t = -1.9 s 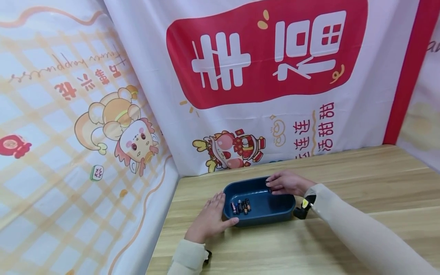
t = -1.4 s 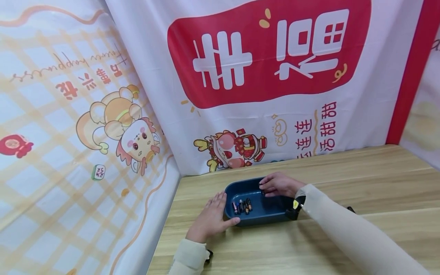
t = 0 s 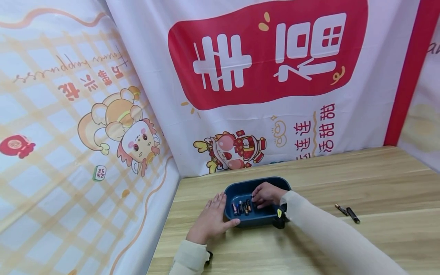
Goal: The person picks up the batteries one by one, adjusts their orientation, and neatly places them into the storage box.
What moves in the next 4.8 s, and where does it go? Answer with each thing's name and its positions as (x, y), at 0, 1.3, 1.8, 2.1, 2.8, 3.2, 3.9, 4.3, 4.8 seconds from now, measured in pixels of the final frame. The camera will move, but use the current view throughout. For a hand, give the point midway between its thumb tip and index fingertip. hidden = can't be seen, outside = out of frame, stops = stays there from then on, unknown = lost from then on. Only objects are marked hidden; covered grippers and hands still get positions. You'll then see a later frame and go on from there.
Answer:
right hand: (248, 198) (249, 202) (249, 202) (249, 202) (257, 195) (266, 186) (282, 185) (293, 187) (309, 189)

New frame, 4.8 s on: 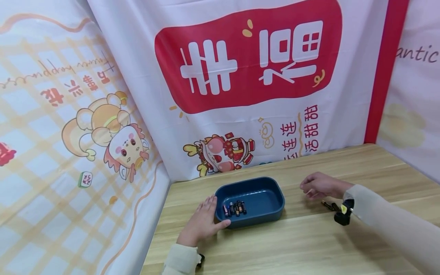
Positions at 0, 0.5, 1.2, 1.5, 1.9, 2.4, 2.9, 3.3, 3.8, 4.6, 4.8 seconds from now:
thicker black battery: (336, 208) (336, 208) (336, 208) (336, 208) (336, 208) (336, 208) (336, 208) (339, 211) (340, 210) (334, 199) (329, 196)
right hand: (297, 187) (314, 190) (332, 196) (334, 200) (334, 203) (333, 204) (332, 205) (332, 206) (333, 204) (326, 194) (322, 191)

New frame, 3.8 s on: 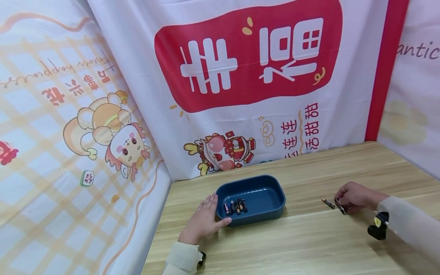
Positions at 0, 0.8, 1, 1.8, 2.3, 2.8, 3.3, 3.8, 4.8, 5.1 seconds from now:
thicker black battery: (340, 207) (334, 197) (330, 193) (311, 187) (298, 184) (283, 185) (275, 185) (265, 190) (258, 195) (255, 197)
right hand: (334, 201) (326, 192) (323, 189) (305, 182) (292, 179) (278, 181) (269, 181) (259, 184) (252, 189) (249, 191)

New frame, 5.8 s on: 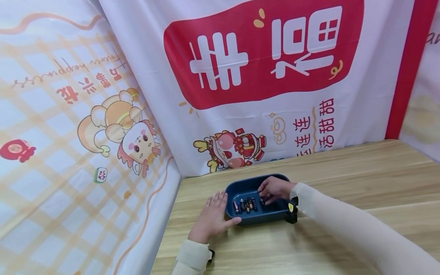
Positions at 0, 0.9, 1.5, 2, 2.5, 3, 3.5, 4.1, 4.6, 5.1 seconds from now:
right hand: (256, 192) (254, 195) (253, 195) (253, 196) (253, 196) (256, 195) (255, 191) (269, 187) (283, 183) (305, 183)

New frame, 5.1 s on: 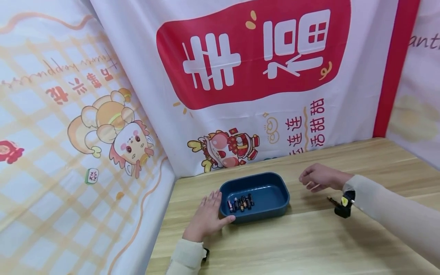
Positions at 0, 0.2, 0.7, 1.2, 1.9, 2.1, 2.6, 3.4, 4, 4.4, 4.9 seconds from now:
black and gold battery: (333, 202) (333, 202) (333, 202) (333, 202) (334, 201) (333, 201) (332, 202) (322, 194) (303, 186) (293, 182) (281, 181)
right hand: (296, 181) (302, 178) (321, 180) (329, 193) (326, 198) (327, 200) (325, 200) (315, 192) (297, 183) (287, 180) (275, 177)

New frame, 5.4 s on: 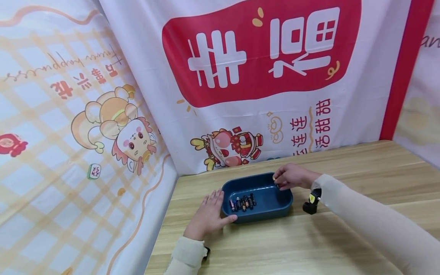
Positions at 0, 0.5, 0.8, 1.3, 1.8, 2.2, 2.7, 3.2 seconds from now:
black and gold battery: (276, 183) (269, 187) (266, 189) (263, 194) (261, 198) stops
right hand: (272, 179) (264, 183) (260, 186) (258, 191) (256, 196) stops

